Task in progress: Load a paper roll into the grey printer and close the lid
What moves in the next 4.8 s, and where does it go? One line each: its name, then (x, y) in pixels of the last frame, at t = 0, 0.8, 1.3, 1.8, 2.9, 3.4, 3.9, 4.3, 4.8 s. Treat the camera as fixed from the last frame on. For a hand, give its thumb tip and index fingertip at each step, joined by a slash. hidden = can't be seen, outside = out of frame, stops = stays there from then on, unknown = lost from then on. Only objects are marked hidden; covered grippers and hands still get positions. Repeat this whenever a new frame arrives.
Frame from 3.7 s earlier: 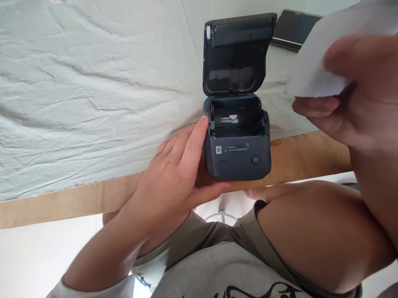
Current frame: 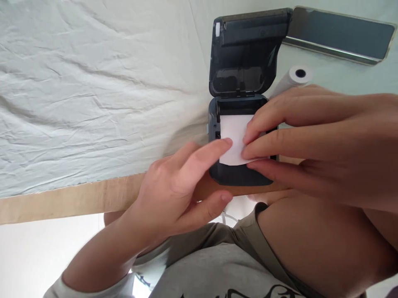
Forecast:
paper roll with wide core: (241, 131) (245, 136) (250, 156) (250, 156) (250, 156) (250, 156) (250, 156) (241, 129) hidden
left hand: (231, 193)/(231, 147) (229, 186)/(235, 163) (235, 188)/(242, 141) (236, 181)/(237, 133) (245, 185)/(218, 114) (240, 192)/(209, 110) (232, 185)/(218, 117) (244, 183)/(221, 116) (232, 190)/(219, 127)
right hand: (263, 147)/(260, 147) (300, 72)/(291, 34) (289, 126)/(253, 127) unknown

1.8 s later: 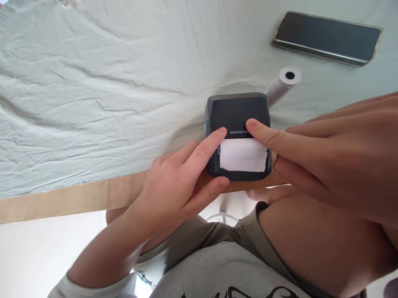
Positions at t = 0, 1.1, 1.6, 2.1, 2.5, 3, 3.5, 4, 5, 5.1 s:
grey portable printer: (239, 136) (239, 135) (240, 135) (239, 133) (239, 134) (238, 134) (239, 135) (238, 139) (231, 128) (231, 128)
paper roll with wide core: (243, 153) (243, 153) (243, 153) (243, 153) (237, 128) hidden hidden hidden (318, 71) (316, 69)
left hand: (231, 177)/(232, 132) (240, 180)/(214, 115) (236, 187)/(206, 111) (229, 182)/(215, 117) (239, 178)/(218, 116) (229, 186)/(216, 127) (228, 176)/(226, 139) (228, 175)/(226, 149) (215, 165)/(216, 128) (214, 166)/(215, 127)

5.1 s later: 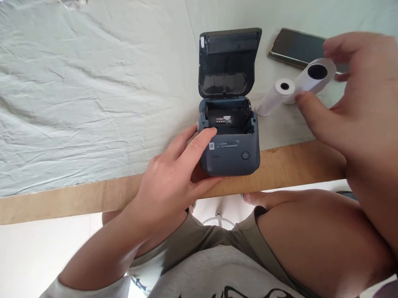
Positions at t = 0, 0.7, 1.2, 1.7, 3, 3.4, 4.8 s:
grey portable printer: (229, 132) (233, 139) (235, 141) stops
paper roll with wide core: (308, 81) (298, 77) stops
paper roll with narrow core: (275, 97) (286, 105) (276, 114) (275, 114) (249, 109) (236, 113) (236, 139)
left hand: (212, 169)/(214, 131) (218, 176)/(219, 141) (220, 180)/(221, 146) (222, 183)/(218, 141) (218, 181)/(219, 142) (222, 180)/(221, 141) (217, 179)/(228, 163)
right hand: (287, 101)/(308, 53) (274, 115)/(278, 85) (270, 127)/(253, 109) (263, 129)/(252, 109) (248, 116)/(240, 107) (237, 112)/(234, 115) (262, 100)/(250, 97)

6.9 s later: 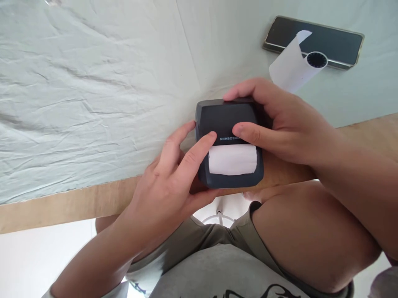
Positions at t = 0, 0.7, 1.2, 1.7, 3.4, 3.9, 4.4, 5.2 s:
paper roll with wide core: (300, 69) (300, 69) (300, 69) (300, 69) (300, 69) (300, 69) (287, 86) (268, 110)
paper roll with narrow core: (233, 159) (233, 159) (233, 159) (233, 159) hidden hidden (346, 70) (346, 70)
left hand: (223, 180)/(214, 135) (227, 181)/(208, 107) (227, 184)/(203, 119) (222, 188)/(204, 129) (220, 187)/(194, 133) stops
right hand: (228, 128)/(218, 109) (245, 134)/(230, 101) (241, 149)/(230, 98) (245, 106)/(239, 96) unknown

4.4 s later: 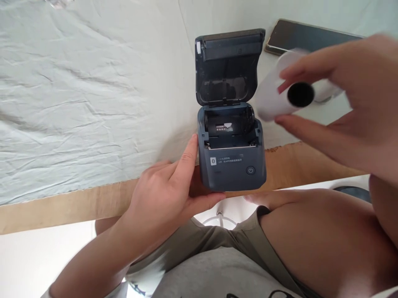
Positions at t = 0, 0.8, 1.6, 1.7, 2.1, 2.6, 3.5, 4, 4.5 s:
paper roll with wide core: (287, 90) (270, 113) (266, 104) (267, 103) (293, 75) (233, 104) (230, 138) (234, 141) (234, 143)
left hand: (223, 191)/(197, 136) (221, 190)/(196, 135) (222, 189)/(199, 134) (223, 191)/(200, 134) (222, 189)/(200, 132) (224, 191)/(203, 133) (230, 193)/(209, 137) (222, 199)/(230, 161) (221, 198)/(230, 163)

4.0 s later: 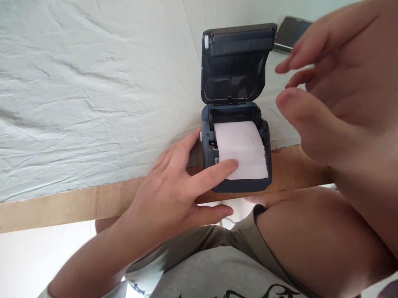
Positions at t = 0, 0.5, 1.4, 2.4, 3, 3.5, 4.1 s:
paper roll with wide core: (239, 141) (239, 142) (243, 161) stops
left hand: (225, 199)/(235, 162) (224, 198)/(234, 163) (228, 197)/(221, 140) (231, 190)/(220, 131) (228, 190)/(219, 124) (232, 192)/(213, 130) (232, 194)/(210, 125)

